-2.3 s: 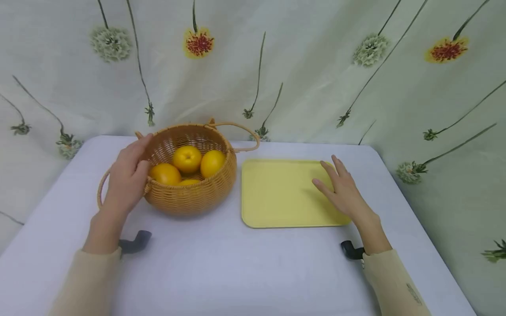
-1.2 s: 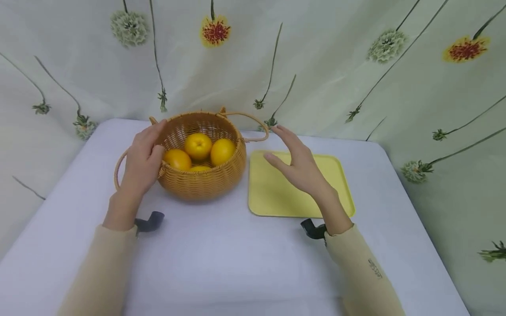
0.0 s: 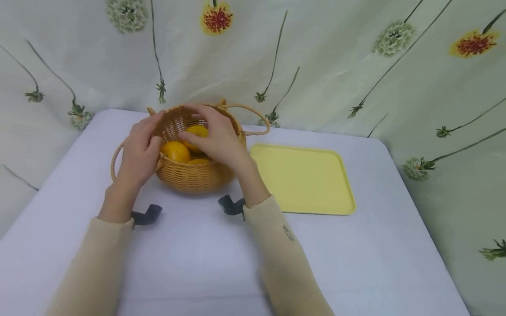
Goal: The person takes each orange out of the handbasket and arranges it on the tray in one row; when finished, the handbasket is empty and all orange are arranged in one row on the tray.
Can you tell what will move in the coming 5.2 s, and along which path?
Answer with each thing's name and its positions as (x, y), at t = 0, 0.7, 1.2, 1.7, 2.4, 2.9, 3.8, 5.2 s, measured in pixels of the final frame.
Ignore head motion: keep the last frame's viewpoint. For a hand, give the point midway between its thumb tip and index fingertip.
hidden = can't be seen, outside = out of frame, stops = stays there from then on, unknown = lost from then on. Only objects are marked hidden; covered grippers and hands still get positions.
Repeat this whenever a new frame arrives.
orange: (176, 153) (176, 153) (170, 152) (172, 153) (171, 152) (169, 150) (182, 139) (278, 144)
right hand: (174, 120) (168, 146) (161, 147) (164, 145) (164, 152) (163, 151) (174, 140) (268, 143)

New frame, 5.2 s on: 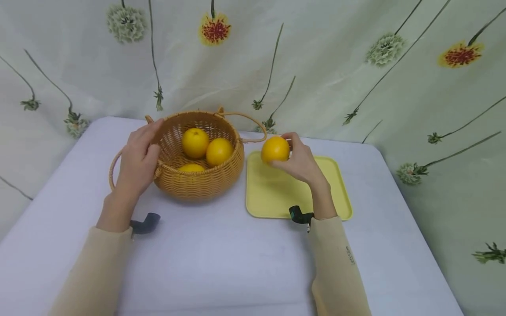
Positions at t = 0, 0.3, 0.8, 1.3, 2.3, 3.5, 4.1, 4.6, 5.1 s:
orange: (275, 150) (266, 157) (261, 160) (266, 160) hidden (270, 160) stops
orange: (195, 142) (195, 142) (195, 142) (195, 142) (195, 142) (195, 142) (195, 143) (188, 151) (187, 155)
right hand: (265, 150) (257, 157) (252, 156) (257, 153) (220, 132) (185, 127) (183, 135) (177, 148) (173, 149)

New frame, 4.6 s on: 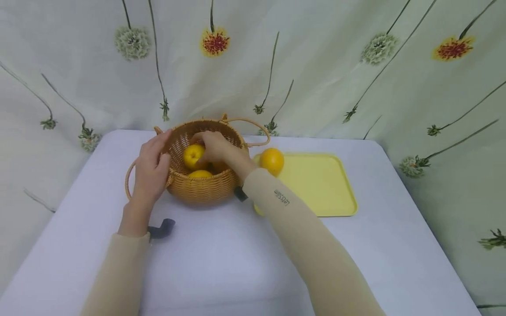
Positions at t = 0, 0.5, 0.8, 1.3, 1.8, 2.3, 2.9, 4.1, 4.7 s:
orange: (195, 157) (194, 161) (194, 161) (197, 156) (204, 141) (249, 139) (287, 149) (286, 160) (286, 163)
right hand: (184, 154) (181, 156) (184, 159) (186, 154) (194, 140) (238, 138) (277, 147) (274, 156) (278, 153)

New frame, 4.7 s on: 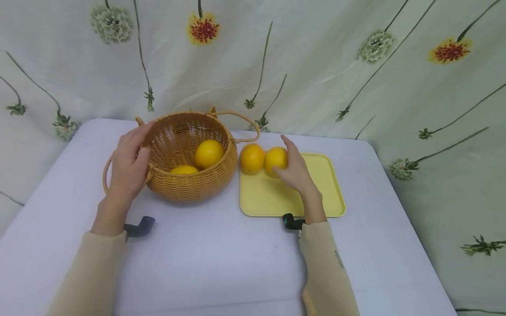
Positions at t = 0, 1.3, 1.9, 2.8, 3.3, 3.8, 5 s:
orange: (184, 171) (184, 171) (184, 171) (181, 173) (181, 172) (177, 162) (289, 135)
right hand: (269, 150) (234, 140) (183, 135) (173, 169) (169, 170) (166, 161) (277, 133)

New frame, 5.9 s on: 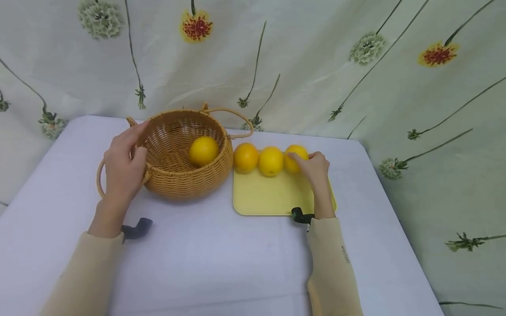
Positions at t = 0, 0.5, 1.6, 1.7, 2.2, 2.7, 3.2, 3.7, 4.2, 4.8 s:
left hand: (134, 133) (134, 136) (144, 166) (146, 170) (145, 172) (150, 139) (147, 136) stops
right hand: (289, 157) (288, 156) (294, 143) (294, 143) (294, 141) (292, 136) (285, 133) (254, 130) (218, 122) (189, 133)

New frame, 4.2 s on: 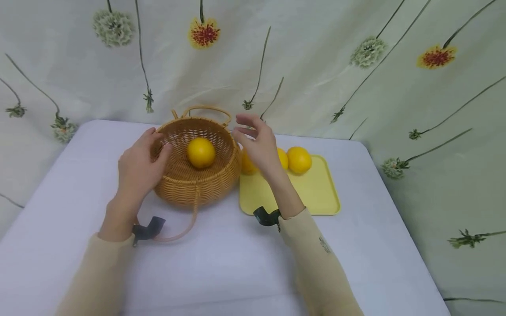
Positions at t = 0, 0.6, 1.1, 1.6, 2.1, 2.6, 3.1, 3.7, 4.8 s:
orange: (201, 153) (203, 153) (198, 153) (191, 154) (183, 164) (186, 157) (187, 138) (253, 139) (336, 153)
right hand: (225, 124) (197, 135) (186, 145) (180, 150) (171, 160) (175, 154) (174, 138) (237, 134) (323, 148)

